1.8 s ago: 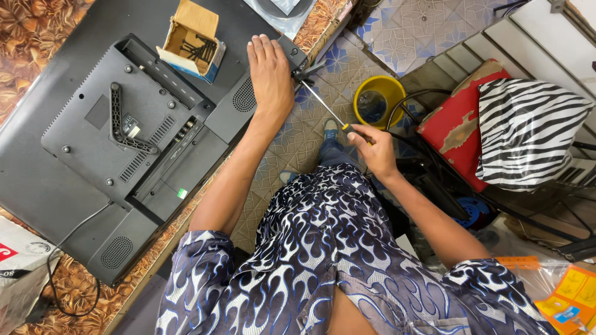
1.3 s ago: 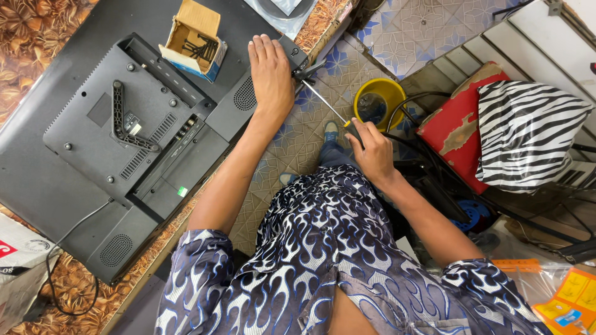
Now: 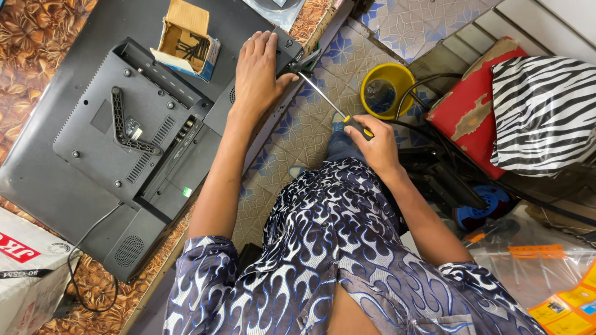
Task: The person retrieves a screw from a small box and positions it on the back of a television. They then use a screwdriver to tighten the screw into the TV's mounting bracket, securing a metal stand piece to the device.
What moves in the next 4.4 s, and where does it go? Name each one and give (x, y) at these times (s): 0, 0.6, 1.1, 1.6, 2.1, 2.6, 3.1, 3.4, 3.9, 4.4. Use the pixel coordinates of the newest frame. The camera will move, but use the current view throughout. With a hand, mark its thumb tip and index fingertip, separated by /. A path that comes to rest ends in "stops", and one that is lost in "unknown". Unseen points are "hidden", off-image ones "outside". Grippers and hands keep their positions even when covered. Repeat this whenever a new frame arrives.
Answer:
left hand: (297, 78)/(274, 35) (290, 80)/(262, 38) stops
right hand: (347, 129)/(352, 119) (352, 122)/(356, 112) (350, 127)/(358, 116) (359, 112)/(350, 124) (350, 125)/(354, 109) (351, 128)/(362, 115) (358, 113)/(349, 120) (349, 128)/(358, 113) (355, 116)/(354, 117) (353, 119)/(345, 129)

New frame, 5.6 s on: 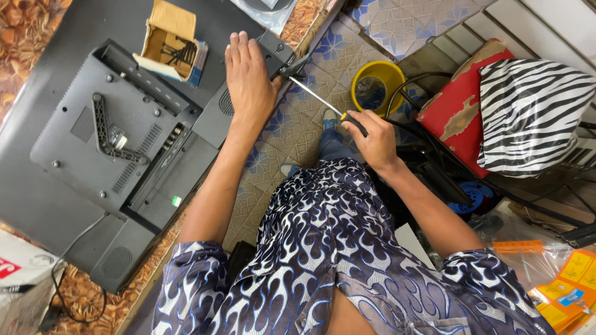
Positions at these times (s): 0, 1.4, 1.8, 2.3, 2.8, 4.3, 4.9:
right hand: (344, 124)/(349, 112) (341, 121)/(340, 121) (343, 117)/(337, 129) (340, 120)/(343, 115) (346, 113)/(341, 128) (336, 120)/(341, 110) (343, 112)/(338, 126)

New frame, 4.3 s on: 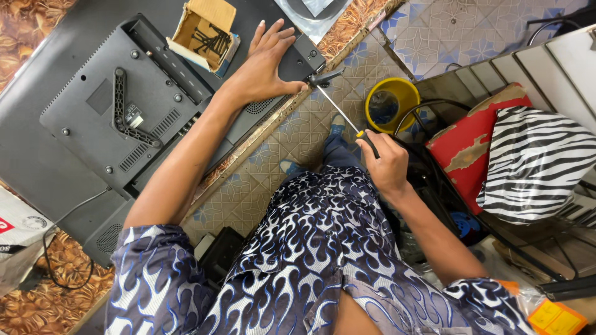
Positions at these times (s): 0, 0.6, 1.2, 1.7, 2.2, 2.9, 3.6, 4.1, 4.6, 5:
black and yellow screwdriver: (357, 131) (357, 132) (360, 143) (357, 140) (363, 132) (359, 134) (371, 134) (407, 128) (396, 113) (390, 124)
left hand: (307, 89)/(297, 35) (308, 89)/(300, 37) (315, 91)/(304, 44) (309, 87)/(303, 52) (313, 83)/(304, 41) (312, 85)/(298, 38) (298, 96)/(274, 46) (287, 101)/(254, 64) (285, 107)/(250, 68) (284, 93)/(247, 69)
right hand: (358, 141)/(365, 131) (366, 133)/(357, 146) (366, 160)/(366, 147) (363, 157)/(367, 140) (367, 146)/(375, 129) (371, 143)/(358, 143) (382, 139)/(373, 137) (405, 123)/(403, 122) (392, 111)/(393, 111) (381, 124)/(382, 122)

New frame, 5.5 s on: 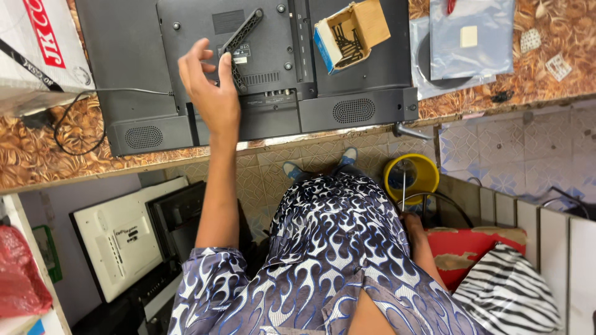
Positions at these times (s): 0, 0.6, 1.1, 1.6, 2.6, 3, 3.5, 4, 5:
black and yellow screwdriver: (403, 205) (477, 183) (458, 33) (448, 34) (429, 35) stops
black V-shaped TV stand leg: (226, 51) (228, 48) (219, 46) (207, 57) (204, 58) (204, 57) (204, 57) (204, 58) (190, 57)
small blue and white cardboard screw box: (345, 39) (345, 39) (345, 39) (345, 39) (342, 38) (344, 35) (341, 38) (354, 21) (344, 32)
left hand: (224, 56)/(208, 42) (231, 51)/(224, 48) (216, 45)/(212, 49) (209, 51)/(204, 52) (207, 53)/(201, 54) (208, 52)/(201, 53) (205, 52)/(199, 53) (205, 53)/(198, 54) (192, 53)/(186, 52)
right hand: (400, 218)/(398, 215) (460, 192)/(472, 191) (455, 47)/(469, 34) outside (351, 39)/(341, 39) (341, 40)/(349, 44) (352, 43)/(347, 45) (360, 3)/(349, 7) (349, 35)/(346, 34)

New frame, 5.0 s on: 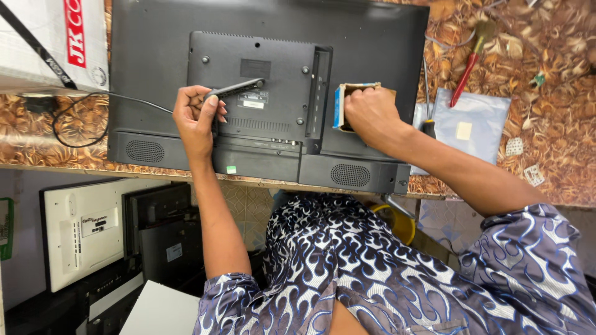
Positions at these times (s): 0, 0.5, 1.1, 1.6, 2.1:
black V-shaped TV stand leg: (210, 96) (207, 100) (181, 235) (136, 235) (124, 177)
small black screw: hidden hidden hidden (152, 230) (136, 185)
left hand: (214, 97)/(208, 93) (206, 99)/(205, 94) (176, 246)/(180, 226) (130, 233)/(143, 222) (126, 179)/(139, 169)
right hand: (358, 109)/(356, 108) (358, 104)/(367, 92) (223, 236)/(223, 227) (154, 233)/(159, 229) (141, 188)/(142, 179)

